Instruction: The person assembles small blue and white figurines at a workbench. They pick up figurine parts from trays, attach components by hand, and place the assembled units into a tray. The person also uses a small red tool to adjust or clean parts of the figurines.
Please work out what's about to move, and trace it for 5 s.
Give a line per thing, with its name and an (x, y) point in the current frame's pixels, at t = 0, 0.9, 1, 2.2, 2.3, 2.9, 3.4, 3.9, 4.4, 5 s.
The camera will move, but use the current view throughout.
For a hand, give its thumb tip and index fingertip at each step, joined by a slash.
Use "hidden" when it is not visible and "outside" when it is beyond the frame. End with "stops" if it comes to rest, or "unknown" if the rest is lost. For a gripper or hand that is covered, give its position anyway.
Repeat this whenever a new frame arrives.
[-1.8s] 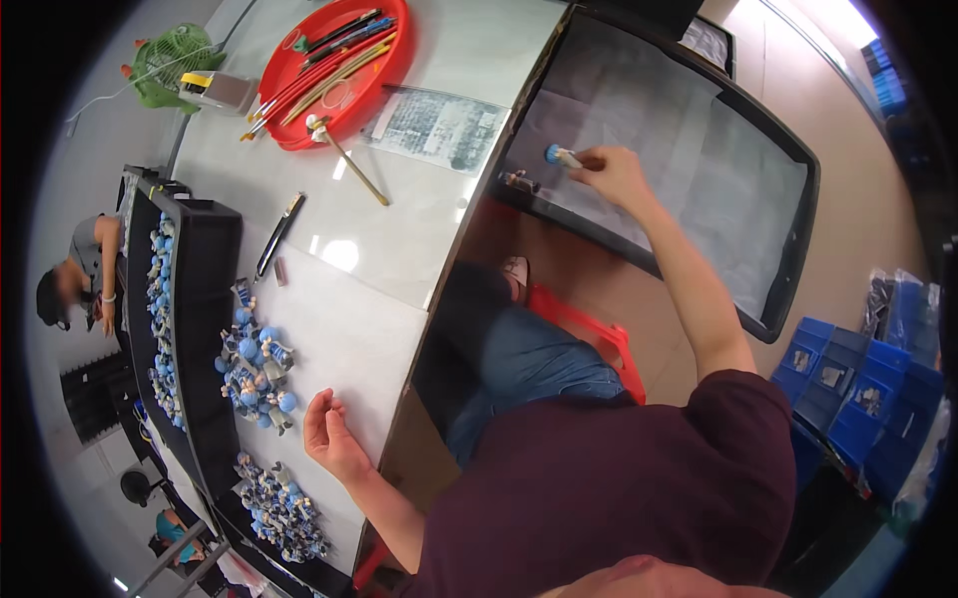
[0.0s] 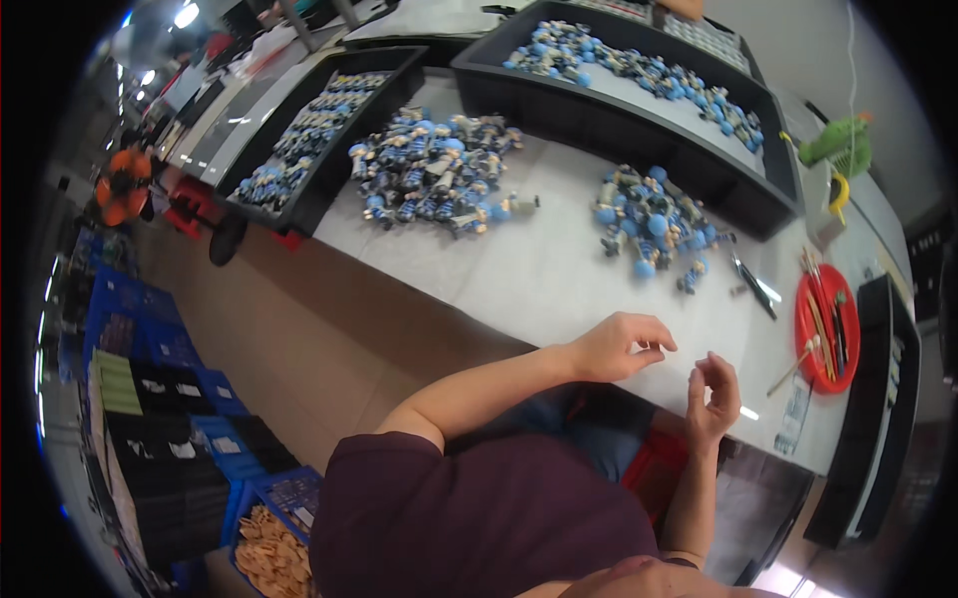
left hand: (655, 353)/(668, 343) (380, 164)/(362, 163) (379, 165)/(363, 163) (397, 159)/(408, 156) (403, 152)/(418, 156) (403, 138)/(411, 147) (409, 143)/(416, 151) (412, 149)/(418, 157) (410, 161)/(418, 170) (402, 174)/(365, 176)
right hand: (698, 375)/(712, 356) (471, 190)/(497, 124) (471, 189)/(498, 124) (445, 136)/(432, 128) (442, 130)/(429, 121) (430, 128)/(416, 112) (434, 135)/(425, 119) (436, 142)/(426, 125) (435, 152)/(428, 137) (436, 146)/(440, 130)

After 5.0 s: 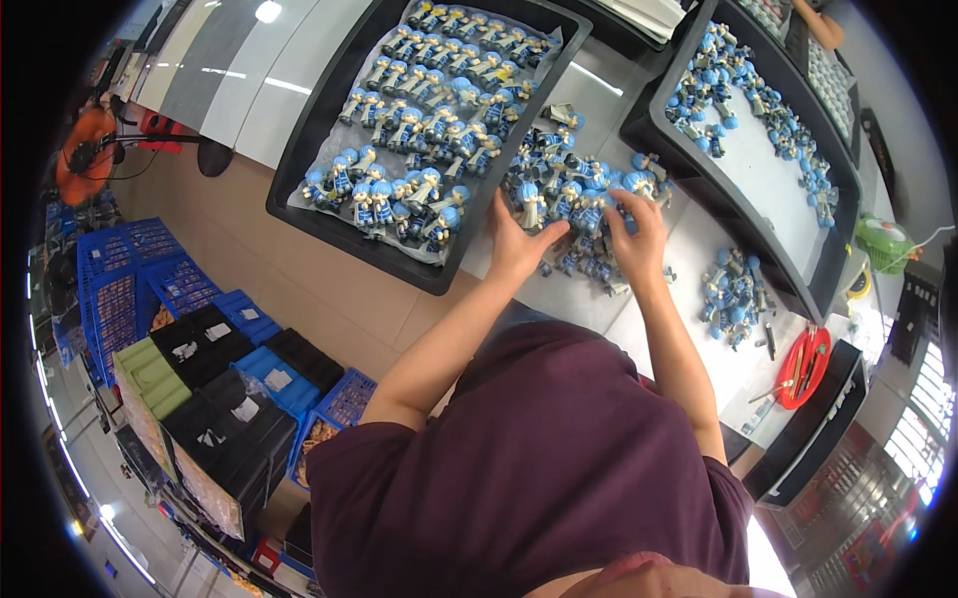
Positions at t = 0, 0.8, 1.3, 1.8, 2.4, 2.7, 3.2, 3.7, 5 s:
large bunch of blue figurines: (569, 203) (594, 202) (601, 200) (607, 195) (600, 187) (600, 186) (598, 183) (606, 196) (423, 17)
left hand: (568, 228)/(499, 186) (590, 220)/(532, 184) (603, 234)/(535, 176) (602, 225)/(560, 176) (604, 222)/(548, 174) (612, 215)/(555, 172) (626, 207)/(565, 166) (624, 218)/(600, 176) (446, 34)/(434, 18)
right hand: (611, 210)/(617, 192) (599, 226)/(671, 200) (599, 227)/(669, 201) (624, 218)/(673, 201) (615, 195)/(666, 172) (614, 194)/(662, 178) (629, 179)/(639, 174) (633, 193)/(632, 183) (452, 14)/(464, 15)

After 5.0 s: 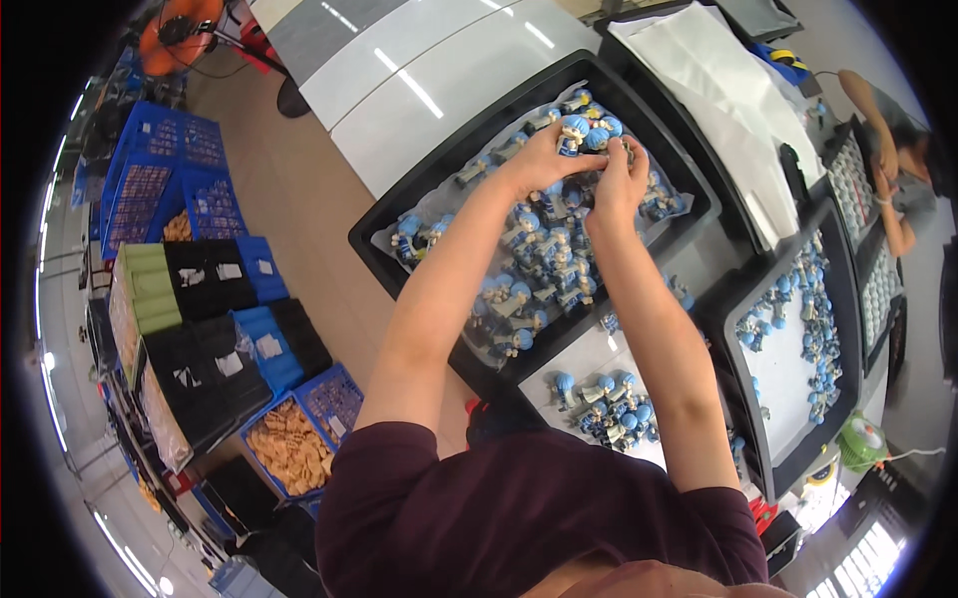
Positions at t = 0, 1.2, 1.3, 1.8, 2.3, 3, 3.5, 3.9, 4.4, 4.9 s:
large bunch of blue figurines: (588, 132) (477, 180) (481, 183) (485, 218) (485, 218) (485, 218) (485, 218) (485, 218) (485, 218) hidden
handful of blue figurines: hidden hidden hidden hidden (609, 296) (618, 293) (618, 308) (614, 330) (616, 350) (593, 175)
handful of blue figurines: hidden hidden hidden hidden hidden hidden (644, 323) (644, 335) (643, 337) (653, 341)
left hand: (601, 163)/(593, 131) (468, 192)/(454, 167) (470, 191)/(451, 163) (574, 329)/(575, 298) (634, 311)/(596, 279) (645, 316)/(592, 280) (640, 328)/(599, 290) (633, 346)/(614, 315) (633, 365)/(625, 338) (624, 188)/(599, 162)
right hand: (614, 140)/(619, 139) (502, 170)/(502, 162) (510, 174)/(509, 162) (717, 368)/(721, 359) (683, 363)/(712, 368) (654, 337)/(656, 253) (644, 347)/(647, 283) (637, 354)/(652, 313) (640, 358)/(649, 324) (646, 361)/(660, 328)

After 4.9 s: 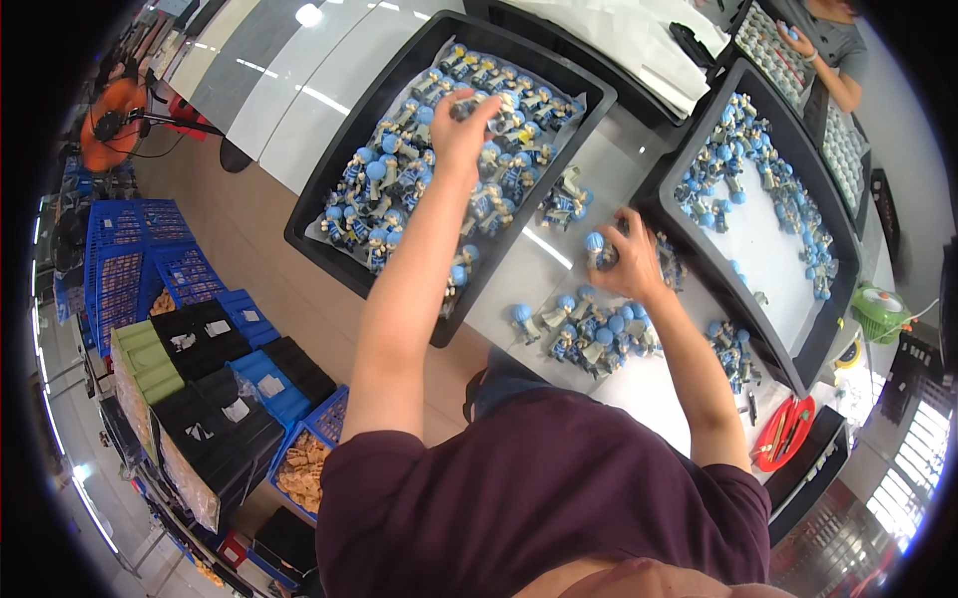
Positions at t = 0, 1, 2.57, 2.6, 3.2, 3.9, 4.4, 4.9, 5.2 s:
handful of blue figurines: (474, 108) (464, 61) (464, 61) (464, 61) (464, 61) hidden hidden hidden hidden
handful of blue figurines: (602, 250) (520, 115) (560, 109) stops
handful of blue figurines: (566, 200) (566, 200) (603, 196) (601, 191) (509, 79) stops
left hand: (499, 104)/(473, 93) (451, 66)/(417, 46) (580, 201)/(612, 153) (576, 191)/(607, 142) (523, 91)/(500, 61) (470, 55)/(454, 64) (481, 61)/(447, 69) (459, 71)/(437, 53) (437, 58)/(434, 48)
right hand: (598, 270)/(600, 232) (530, 141)/(517, 99) (594, 212)/(601, 162) (591, 205)/(601, 153) (636, 219)/(650, 185) (653, 253)/(660, 232) (652, 254)/(657, 237) (655, 258)/(658, 242) (654, 262)/(657, 246)

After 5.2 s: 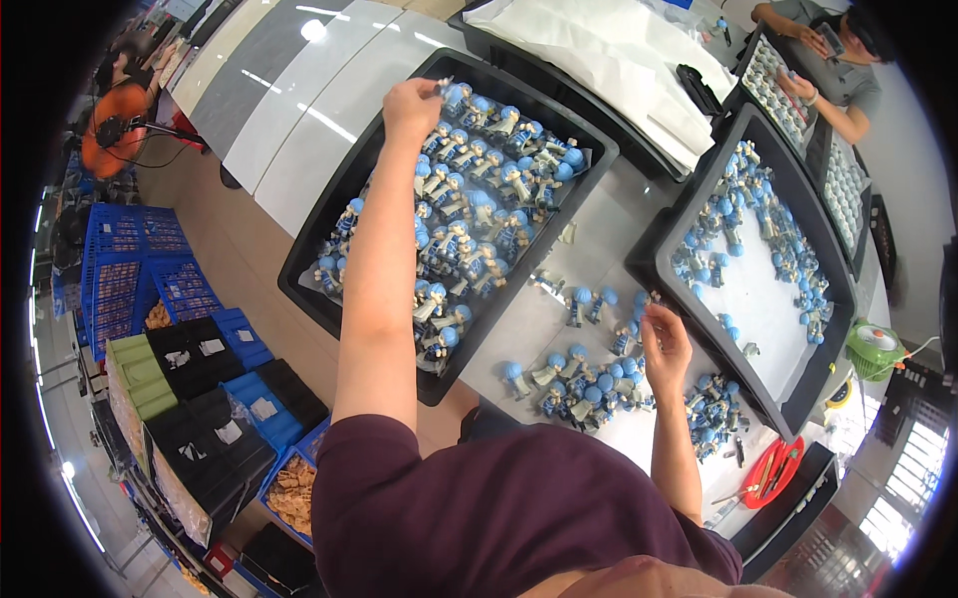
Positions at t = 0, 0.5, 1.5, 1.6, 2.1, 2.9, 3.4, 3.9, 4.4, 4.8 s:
blue-headed figurine: (449, 91) (472, 94) (469, 99) (469, 99) (469, 99) hidden hidden hidden hidden hidden
pair of blue figurines: (591, 303) (591, 303) (593, 296) (594, 296) (550, 223) hidden hidden hidden hidden hidden
small bunch of blue figurines: hidden hidden hidden hidden (533, 376) (533, 376) (531, 366) (543, 337) (552, 324) (576, 350)
left hand: (438, 100)/(436, 88) (461, 113)/(469, 90) (571, 348)/(565, 325) (577, 342)/(569, 318) (546, 234)/(557, 225) (518, 137)/(500, 95) (526, 382)/(525, 364) (550, 363)/(544, 335) (569, 353)/(557, 314) (583, 370)/(583, 331)
right hand: (647, 324)/(652, 308) (653, 332)/(657, 319) (587, 315)/(600, 304) (588, 316)/(602, 305) (583, 323)/(580, 285) (602, 379)/(606, 361) (576, 355)/(577, 342) (583, 346)/(586, 331) (580, 333)/(582, 324) (616, 340)/(612, 328)

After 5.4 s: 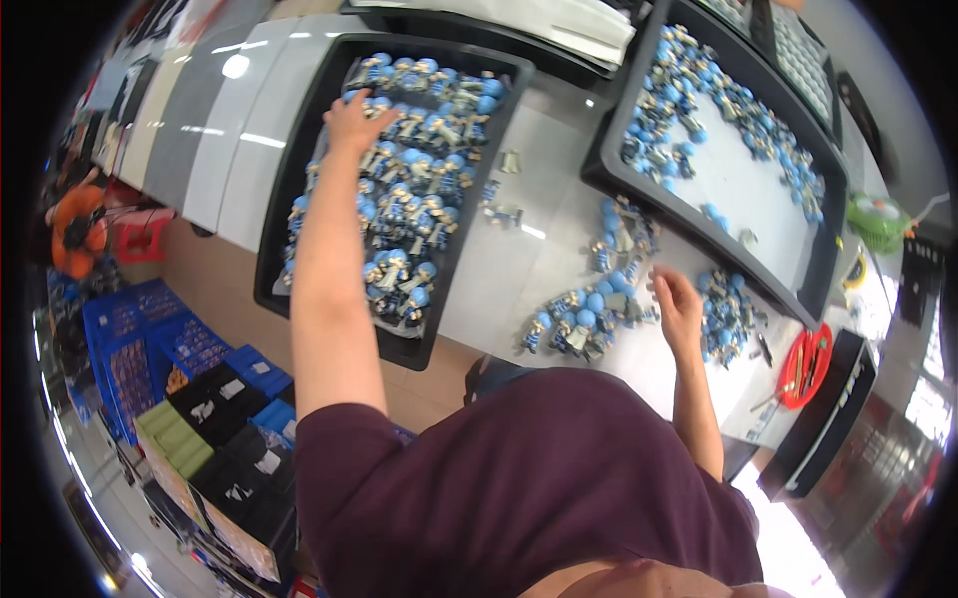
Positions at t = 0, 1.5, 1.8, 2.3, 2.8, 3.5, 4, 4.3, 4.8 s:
small bunch of blue figurines: (614, 229) (610, 246) (604, 243) (577, 256) (548, 237) (390, 110) (399, 98) hidden hidden
blue-headed figurine: hidden (638, 234) (657, 246) (607, 276) (589, 236) hidden hidden hidden hidden
blue-headed figurine: hidden (620, 210) (620, 210) (620, 210) (620, 210) (620, 210) (620, 210) (617, 219) (614, 294)
blue-headed figurine: (536, 330) (536, 330) (536, 330) (536, 330) (536, 330) (536, 330) (536, 330) (536, 330) (533, 310)
left hand: (395, 117)/(366, 92) (611, 256)/(594, 231) (609, 256)/(593, 233) (589, 254)/(585, 218) (579, 250)/(551, 203) (413, 125)/(380, 85) (419, 128)/(399, 76) (537, 243)/(529, 202) (536, 322)/(532, 293)
right hand: (658, 280)/(655, 271) (629, 246)/(645, 235) (645, 252)/(665, 248) (593, 293)/(612, 246) (591, 239)/(601, 219) (626, 226)/(605, 211) (644, 237)/(650, 216) (628, 234)/(625, 201) (622, 300)/(613, 281)

